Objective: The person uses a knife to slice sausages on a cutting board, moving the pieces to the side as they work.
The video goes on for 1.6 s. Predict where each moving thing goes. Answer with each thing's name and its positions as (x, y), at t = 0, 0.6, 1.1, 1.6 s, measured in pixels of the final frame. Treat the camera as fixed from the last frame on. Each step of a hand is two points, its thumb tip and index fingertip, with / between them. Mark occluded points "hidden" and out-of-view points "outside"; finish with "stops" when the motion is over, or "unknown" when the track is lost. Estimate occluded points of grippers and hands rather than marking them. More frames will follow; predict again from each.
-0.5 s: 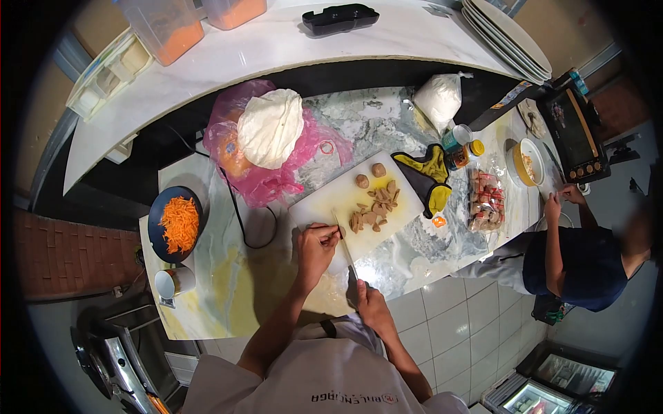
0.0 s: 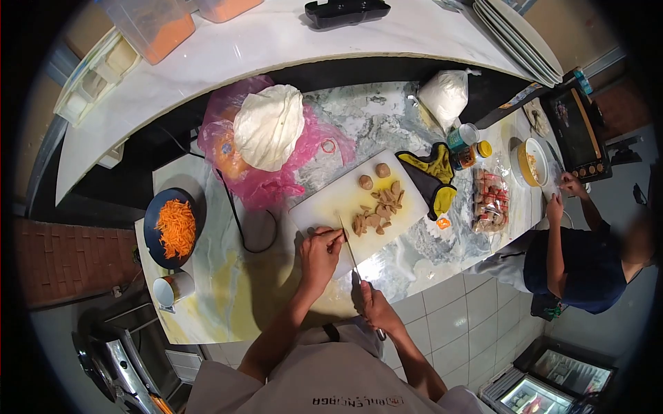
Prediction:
right hand: (362, 282)/(363, 311) (369, 272)/(375, 295) (365, 280)/(360, 298) (361, 276)/(364, 305)

